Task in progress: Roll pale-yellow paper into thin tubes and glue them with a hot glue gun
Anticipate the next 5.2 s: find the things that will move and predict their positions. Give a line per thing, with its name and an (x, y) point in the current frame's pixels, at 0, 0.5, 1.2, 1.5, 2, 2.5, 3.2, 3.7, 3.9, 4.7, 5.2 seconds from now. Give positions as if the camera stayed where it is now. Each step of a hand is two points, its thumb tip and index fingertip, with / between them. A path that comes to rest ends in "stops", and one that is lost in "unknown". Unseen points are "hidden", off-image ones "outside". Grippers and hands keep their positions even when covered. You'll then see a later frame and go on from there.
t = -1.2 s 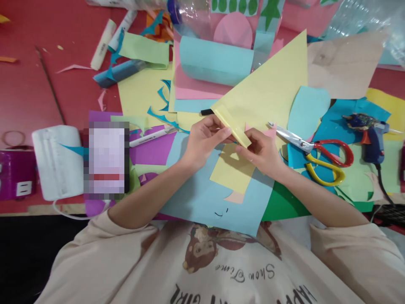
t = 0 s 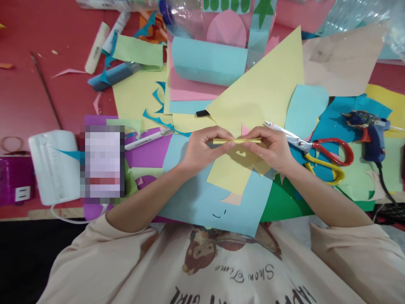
pale-yellow paper tube: (237, 141) (237, 142) (238, 142) (239, 138) (238, 136) (237, 137) (236, 139) (235, 138) (236, 137) (223, 126) (228, 131)
left hand: (239, 145)/(233, 143) (243, 149)/(240, 141) (240, 147)/(238, 138) (235, 143)/(237, 137) (233, 139)/(234, 134) (234, 144)/(235, 125) (233, 141)/(237, 137) (234, 138)/(234, 138) (234, 138)/(235, 132) (225, 127)/(222, 125) (216, 121)/(225, 108)
right hand: (242, 144)/(244, 145) (240, 146)/(242, 144) (240, 143)/(242, 144) (242, 141)/(245, 142) (245, 140)/(243, 129) (247, 140)/(243, 135) (245, 143)/(237, 136) (246, 141)/(237, 137) (246, 139)/(238, 137) (233, 168)/(240, 152) (237, 164)/(239, 149)

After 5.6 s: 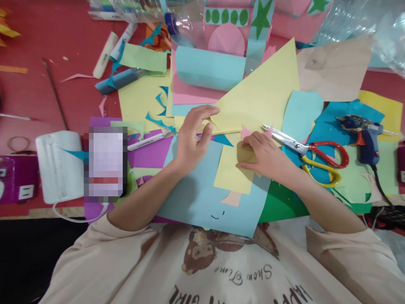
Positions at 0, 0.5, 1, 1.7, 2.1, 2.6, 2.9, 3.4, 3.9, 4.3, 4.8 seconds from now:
small pale-yellow paper piece: (234, 169) (235, 158) (234, 159) (233, 161) (233, 159) (235, 162) (235, 163) (233, 163) (235, 162) (237, 157) (233, 152)
left hand: (216, 124)/(220, 111) (233, 145)/(231, 141) (232, 143)/(233, 136) (236, 151)/(241, 134) (237, 146)/(235, 141) (237, 148)/(236, 145) (237, 148)/(237, 144) (236, 147)/(236, 146) (237, 148)/(236, 146) (231, 142)/(233, 139) (224, 134)/(227, 133)
right hand: (239, 164)/(243, 150) (240, 152)/(242, 150) (242, 143)/(244, 139) (242, 142)/(237, 142) (240, 147)/(236, 142) (239, 147)/(237, 146) (240, 146)/(237, 146) (239, 149)/(237, 146) (242, 146)/(240, 148) (246, 141)/(244, 141) (249, 137)/(249, 135)

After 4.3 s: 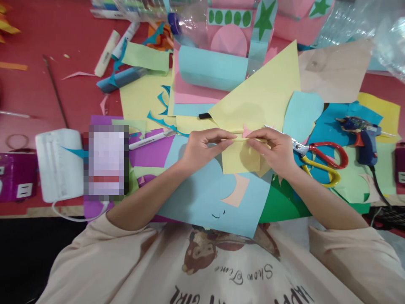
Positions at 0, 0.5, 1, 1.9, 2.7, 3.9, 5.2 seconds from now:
small pale-yellow paper piece: (240, 155) (237, 151) (232, 161) (231, 163) (236, 153) (238, 153) (238, 160)
left hand: (233, 141)/(235, 139) (226, 134)/(229, 133) (236, 145)/(238, 144) (238, 147)/(238, 147) (230, 133)/(229, 134) (229, 134)/(231, 133) (236, 144)/(238, 142)
right hand: (248, 140)/(246, 141) (251, 137)/(251, 135) (244, 145)/(240, 145) (242, 148)/(241, 147) (250, 136)/(252, 138) (254, 132)/(250, 134) (244, 144)/(240, 143)

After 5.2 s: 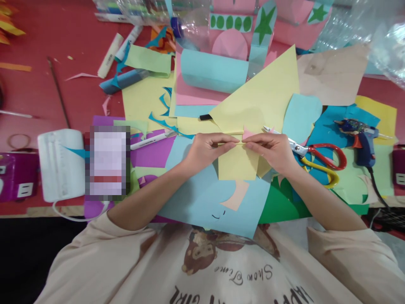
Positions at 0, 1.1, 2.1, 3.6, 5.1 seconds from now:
left hand: (236, 145)/(238, 143) (239, 146)/(238, 145) (233, 137)/(228, 144) (235, 142)/(237, 141) (236, 146)/(239, 145)

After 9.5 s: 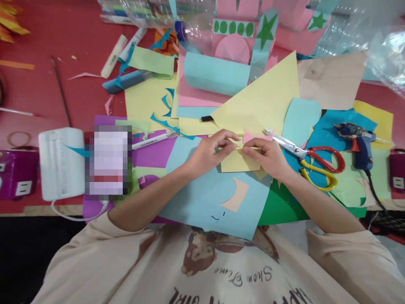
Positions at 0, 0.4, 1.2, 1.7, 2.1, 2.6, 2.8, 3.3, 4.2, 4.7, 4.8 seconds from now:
small pale-yellow paper piece: (240, 159) (240, 157) (238, 155) (238, 151) (248, 154) (251, 153) (249, 154) (248, 155) stops
left hand: (236, 145)/(237, 142) (237, 149)/(236, 142) (236, 147)/(237, 144) (236, 148)/(235, 144) (238, 159)/(239, 161) (246, 182)/(251, 143) (247, 184)/(252, 133) (246, 185)/(254, 134) (246, 179)/(251, 133) stops
right hand: (239, 148)/(241, 154) (239, 150)/(242, 152) (240, 151)/(240, 150) (241, 147)/(245, 152) (241, 149)/(247, 151) (245, 145)/(244, 149) (244, 146)/(243, 149) (242, 149)/(240, 152) (240, 151)/(245, 158) (236, 160)/(244, 160) (237, 160)/(244, 161)

